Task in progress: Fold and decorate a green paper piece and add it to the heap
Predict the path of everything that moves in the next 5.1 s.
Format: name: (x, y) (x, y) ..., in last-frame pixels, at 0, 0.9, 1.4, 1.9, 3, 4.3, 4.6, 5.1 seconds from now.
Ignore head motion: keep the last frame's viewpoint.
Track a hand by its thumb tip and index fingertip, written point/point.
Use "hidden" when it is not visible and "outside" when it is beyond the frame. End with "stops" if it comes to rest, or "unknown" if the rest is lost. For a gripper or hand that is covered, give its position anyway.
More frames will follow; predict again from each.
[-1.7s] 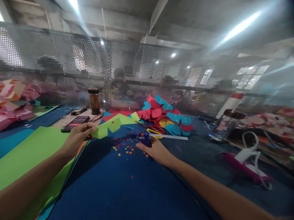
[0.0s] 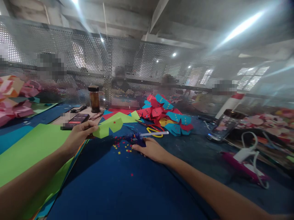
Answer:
blue hot glue gun: (137, 139) (143, 137) (143, 137) (144, 136) (135, 136) (135, 136) (139, 133) (139, 131)
right hand: (132, 145)/(137, 148) (138, 143)/(144, 148) (139, 144)/(146, 149) (139, 142)/(144, 146) (129, 143)/(134, 145) (130, 142)/(135, 144) (132, 140)/(135, 141) (132, 139)/(136, 142)

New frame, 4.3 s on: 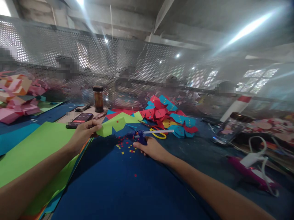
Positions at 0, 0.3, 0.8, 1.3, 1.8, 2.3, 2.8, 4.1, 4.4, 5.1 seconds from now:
folded green paper piece: (111, 126) (111, 126) (113, 131) stops
blue hot glue gun: (139, 136) (142, 134) (143, 132) (142, 131) (142, 132) (141, 135) (141, 135) (142, 136) (141, 137) (140, 138)
left hand: (104, 126)/(102, 127) (104, 126)/(102, 127) (106, 128)/(104, 131) stops
right hand: (133, 143)/(138, 145) (136, 140)/(139, 142) (136, 140)/(139, 143) (136, 140)/(140, 144) (137, 140)/(139, 142) (136, 143)/(135, 138) (137, 142)/(135, 135) (137, 142)/(136, 136) (136, 143)/(136, 137) (136, 144)/(139, 146)

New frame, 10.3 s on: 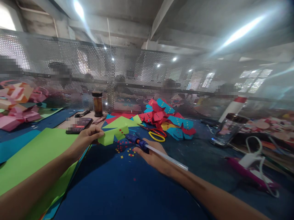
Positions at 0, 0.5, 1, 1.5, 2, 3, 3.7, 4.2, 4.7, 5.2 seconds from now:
folded green paper piece: (113, 134) (113, 134) (111, 129) (109, 128) (107, 128) (108, 129) (110, 133) stops
blue hot glue gun: (139, 141) (140, 140) (143, 135) (143, 136) (137, 139) (136, 143) (140, 141) (139, 140) (139, 140) (138, 143)
left hand: (105, 133)/(104, 135) (105, 133)/(103, 134) (103, 130)/(101, 133) (103, 128)/(98, 131) (101, 128)/(97, 131) (102, 128)/(99, 132) (102, 131)/(101, 134) (105, 130)/(103, 134) (106, 130)/(103, 134) (103, 131)/(102, 135)

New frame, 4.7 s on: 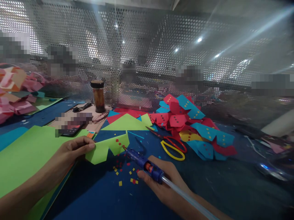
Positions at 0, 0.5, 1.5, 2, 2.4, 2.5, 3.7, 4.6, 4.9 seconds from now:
folded green paper piece: (108, 147) (108, 147) (116, 157) (117, 157) (118, 159) (118, 159) (118, 159) (115, 156) (112, 149)
blue hot glue gun: (146, 165) (144, 172) (128, 182) (128, 182) (128, 181) (128, 181) (127, 183) (129, 180) (136, 171)
left hand: (98, 144)/(95, 147) (95, 144)/(94, 147) (103, 157)/(100, 157) (103, 158)/(101, 159) (104, 159)/(102, 159) (104, 159)/(102, 159) (104, 159)/(101, 160) (102, 156)/(100, 157) (98, 152)/(97, 152)
right hand: (140, 171)/(150, 178) (137, 177)/(146, 180) (129, 194)/(132, 193) (129, 194)/(132, 192) (129, 192)/(133, 190) (129, 191)/(134, 190) (128, 193)/(133, 189) (125, 191)/(137, 195) (128, 183)/(132, 181)

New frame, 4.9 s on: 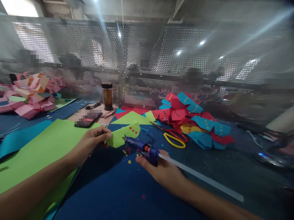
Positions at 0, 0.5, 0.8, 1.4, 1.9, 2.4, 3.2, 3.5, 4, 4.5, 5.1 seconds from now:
folded green paper piece: (123, 134) (115, 122) (116, 123) (116, 124) (120, 128) (126, 136) (128, 138) stops
blue hot glue gun: (144, 149) (144, 146) (141, 148) (141, 149) (144, 148) (142, 152) (140, 155) stops
left hand: (113, 134)/(111, 136) (106, 126)/(103, 127) (107, 127)/(105, 127) (107, 128)/(106, 128) (111, 130)/(109, 131) (115, 136)/(114, 138) stops
right hand: (138, 157)/(141, 158) (139, 153)/(137, 149) (138, 155)/(136, 150) (138, 156)/(137, 151) (138, 156)/(137, 150) (137, 160)/(143, 165) (135, 162)/(147, 168) stops

